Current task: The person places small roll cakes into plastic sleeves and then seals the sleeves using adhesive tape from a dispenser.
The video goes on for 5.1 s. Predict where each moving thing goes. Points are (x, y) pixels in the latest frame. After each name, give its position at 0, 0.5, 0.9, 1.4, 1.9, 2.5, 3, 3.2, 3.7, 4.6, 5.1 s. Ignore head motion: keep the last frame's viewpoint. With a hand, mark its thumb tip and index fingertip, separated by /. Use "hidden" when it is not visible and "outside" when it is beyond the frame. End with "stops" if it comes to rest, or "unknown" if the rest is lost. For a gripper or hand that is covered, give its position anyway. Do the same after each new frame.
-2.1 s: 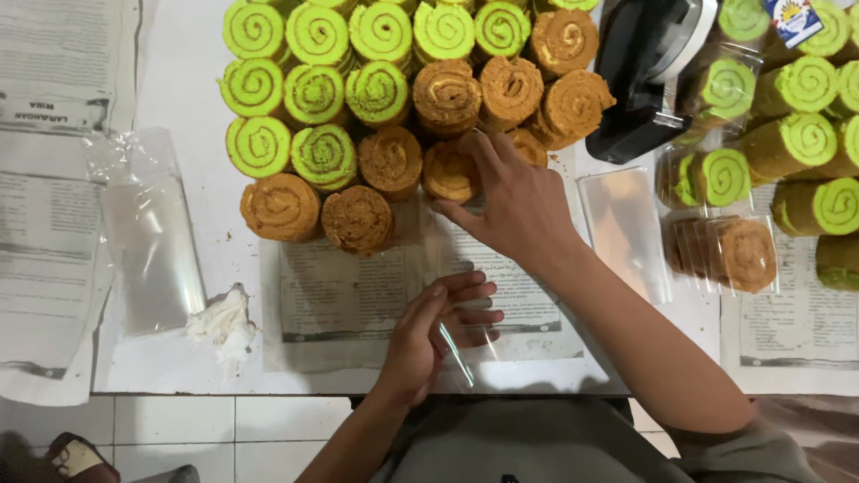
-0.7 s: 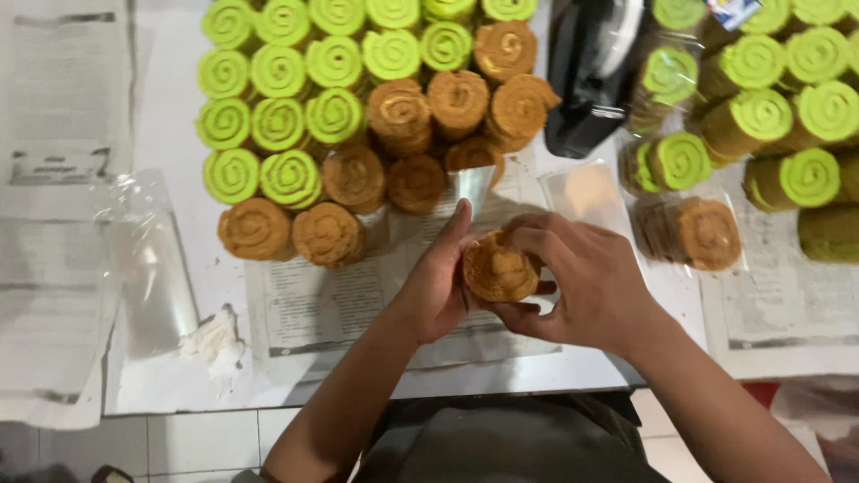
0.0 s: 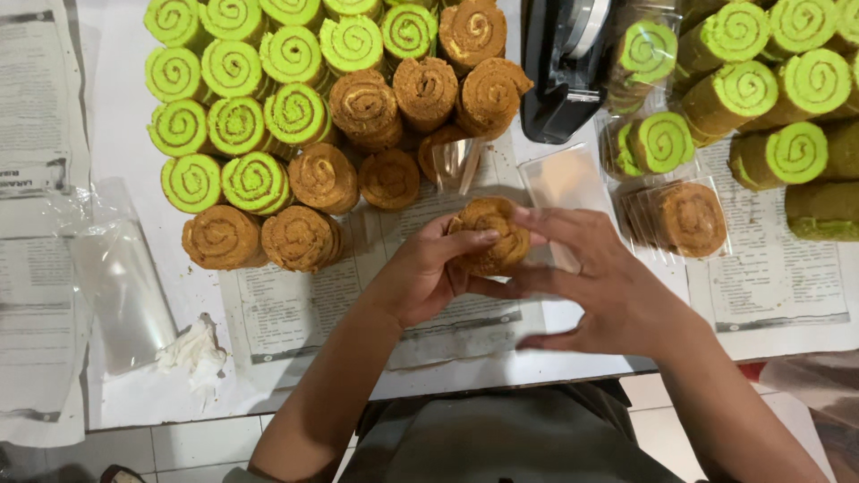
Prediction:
brown roll cake slice: (489, 235) (497, 237) (496, 245) (496, 247) (495, 248) (499, 253) (500, 253) (500, 258) (552, 270) (560, 243) (571, 227)
clear plastic sleeve: (467, 188) (481, 193) (483, 200) (483, 204) (481, 204) (490, 211) (497, 240) (499, 248) (555, 262) (560, 243) (570, 230)
left hand: (492, 235)/(511, 218) (504, 250)/(519, 237) (506, 285)/(515, 236) (508, 279)/(522, 233) (501, 268)/(521, 228) (505, 268)/(528, 238) (505, 264)/(521, 235) (504, 264)/(526, 236) (555, 274)/(582, 256) (566, 271)/(582, 228) (571, 268)/(575, 206)
right hand: (514, 340)/(508, 281) (512, 260)/(526, 252) (511, 263)/(528, 224) (511, 264)/(497, 211) (509, 266)/(492, 214) (529, 210)/(514, 163) (521, 213)/(511, 210) (526, 227)/(519, 223) (579, 225)/(576, 224) (585, 258)/(585, 247) (586, 240)/(629, 201)

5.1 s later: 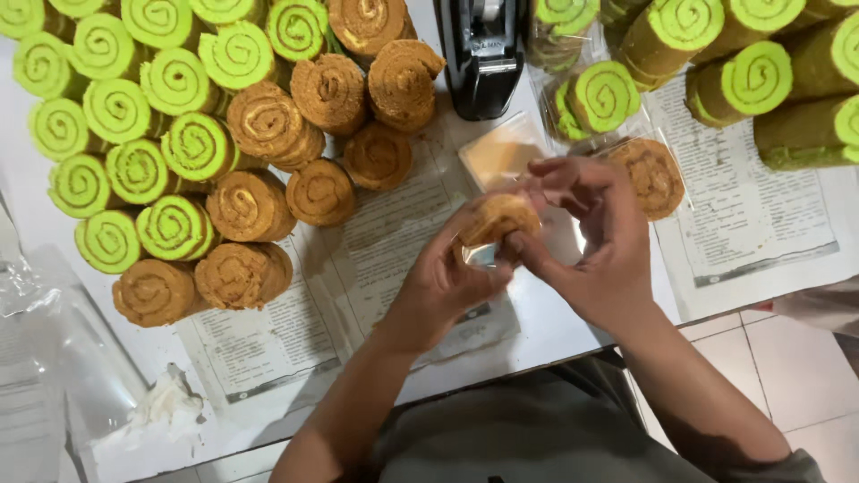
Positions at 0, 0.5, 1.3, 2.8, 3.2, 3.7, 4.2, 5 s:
brown roll cake slice: (499, 224) (499, 222) (466, 220) (419, 254) (428, 241) (419, 240) (417, 240) (417, 213)
clear plastic sleeve: (499, 227) (497, 222) (466, 220) (418, 252) (427, 239) (419, 238) (417, 237) (417, 213)
piece of clear tape: hidden hidden hidden hidden hidden hidden (498, 101) (451, 149)
left hand: (503, 271)/(508, 195) (491, 276)/(495, 186) (463, 221)/(465, 206) (419, 246)/(419, 251) (425, 232)/(425, 233) (416, 234)/(412, 254) (415, 232)/(417, 230) (416, 214)/(411, 236)
right hand: (515, 237)/(554, 187) (503, 223)/(511, 221) (504, 218)/(517, 203) (450, 248)/(443, 202) (507, 212)/(505, 199) (495, 22)/(498, 64) (498, 94)/(508, 112) (436, 238)/(470, 148)

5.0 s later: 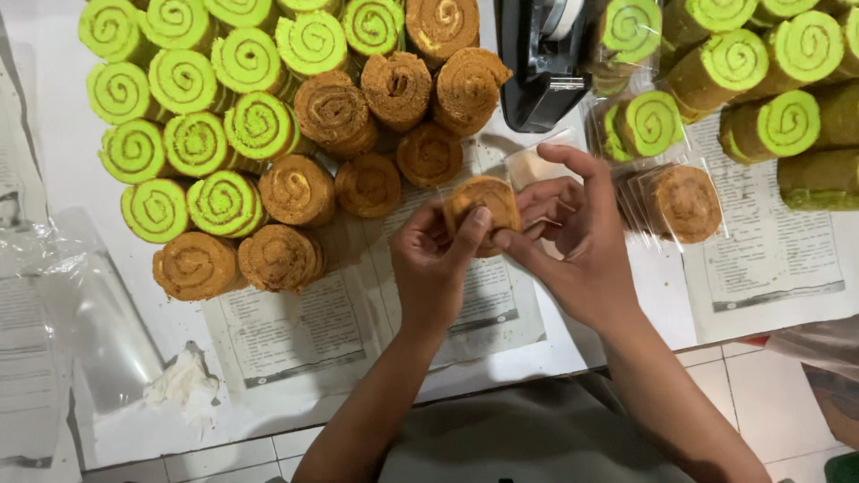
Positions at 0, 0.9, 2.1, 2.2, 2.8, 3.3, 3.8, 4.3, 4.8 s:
brown roll cake slice: (482, 212) (484, 219) (493, 231) (493, 231) (509, 260) (527, 238) (541, 97) outside outside
clear plastic sleeve: (482, 212) (484, 219) (493, 231) (493, 231) (509, 260) (527, 238) (541, 97) outside outside
piece of clear tape: (526, 154) (508, 210) hidden hidden hidden hidden hidden hidden hidden
left hand: (481, 212)/(471, 233) (484, 219)/(469, 224) (503, 233)/(476, 231) (504, 232)/(477, 228) (516, 277)/(499, 241) (526, 263)/(501, 227) (538, 90)/(486, 43) outside outside
right hand: (499, 237)/(544, 156) (518, 222)/(520, 209) (547, 238)/(546, 190) (560, 227)/(563, 176) (548, 251)/(559, 228) (547, 248)/(546, 233) (572, 217)/(559, 183) (507, 270)/(505, 255) (499, 237)/(495, 238)

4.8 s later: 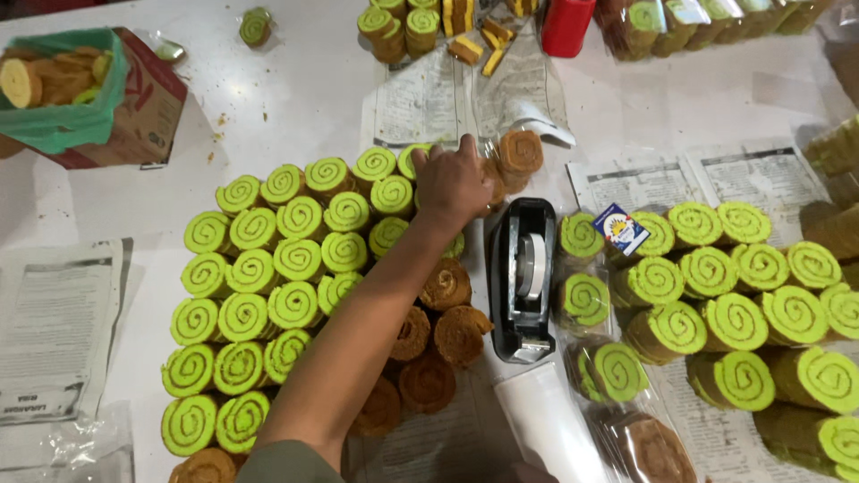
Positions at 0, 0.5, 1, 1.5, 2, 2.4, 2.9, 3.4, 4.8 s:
brown roll cake slice: (376, 407) (376, 407) (376, 407) (376, 407) (376, 407) (370, 407) (369, 411) (418, 479) outside
clear plastic sleeve: hidden hidden (541, 428) (543, 442) outside outside outside outside (457, 455)
left hand: (489, 180)/(472, 159) (480, 188)/(475, 177) (517, 477)/(499, 460) outside outside outside outside outside outside/(486, 469)
right hand: (491, 463)/(487, 463) outside outside/(548, 457) outside/(547, 476) outside (346, 463)/(388, 404) (353, 454)/(381, 405) outside/(423, 461) outside

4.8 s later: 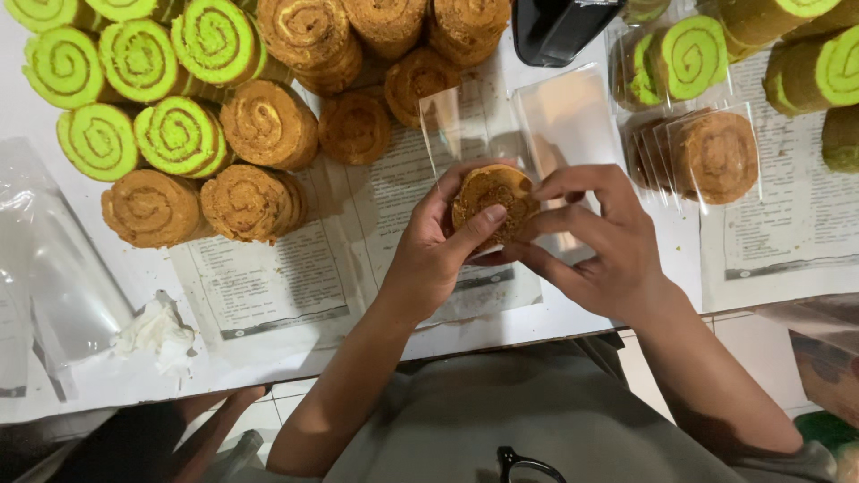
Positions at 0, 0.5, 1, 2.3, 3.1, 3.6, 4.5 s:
brown roll cake slice: (494, 204) (502, 208) (505, 214) (483, 208) (483, 194) (498, 209) (499, 228)
clear plastic sleeve: (470, 154) (478, 147) (487, 152) (480, 203) (482, 190) (496, 210) (500, 223)
left hand: (501, 208)/(507, 170) (508, 252)/(501, 172) (504, 244)/(503, 174) (481, 237)/(485, 167) (477, 230)/(472, 176) (478, 236)/(468, 200) (497, 232)/(496, 212)
right hand: (514, 243)/(524, 233) (514, 237)/(520, 160) (513, 244)/(508, 171) (535, 228)/(505, 197) (505, 201)/(541, 154) (521, 209)/(534, 174) (514, 209)/(511, 195)

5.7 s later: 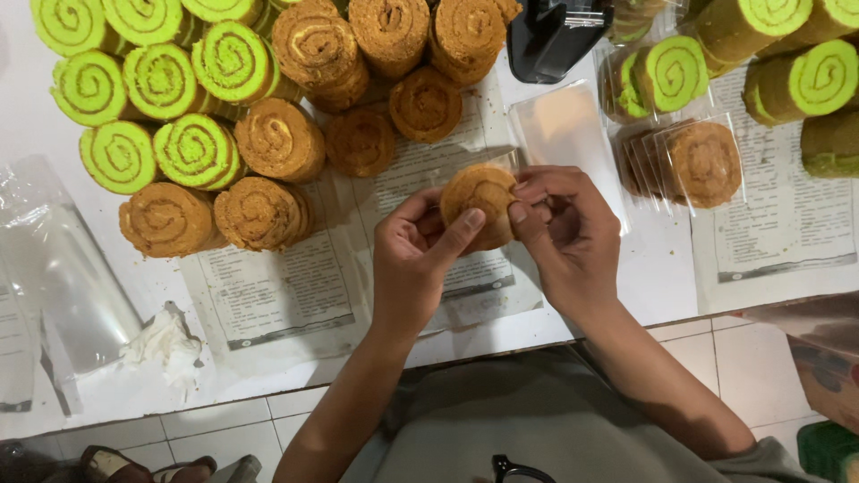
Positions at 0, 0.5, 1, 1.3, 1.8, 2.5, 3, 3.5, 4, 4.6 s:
brown roll cake slice: (479, 205) (479, 204) (475, 213) (500, 251) (480, 218) (472, 222) (473, 213) (462, 200) (479, 201) (490, 207)
clear plastic sleeve: (479, 201) (479, 200) (476, 209) (500, 250) (481, 217) (474, 221) (475, 212) (463, 199) (479, 201) (490, 207)
piece of clear tape: hidden hidden hidden hidden hidden hidden (578, 43) (535, 101) (510, 124) (495, 173)
left hand: (480, 211)/(471, 193) (489, 206)/(472, 194) (485, 218)/(465, 198) (505, 252)/(497, 217) (468, 208)/(457, 195) (460, 213)/(448, 204) (460, 203)/(447, 188) (452, 184)/(438, 171) (469, 188)/(454, 181) (479, 193)/(466, 187)
right hand: (517, 199)/(524, 191) (508, 207)/(525, 198) (495, 224)/(520, 201) (511, 255)/(517, 218) (596, 32)/outside outside/(606, 20) (577, 56)/(578, 71) (535, 154)/(549, 83) (498, 197)/(520, 115) (497, 194)/(497, 180)

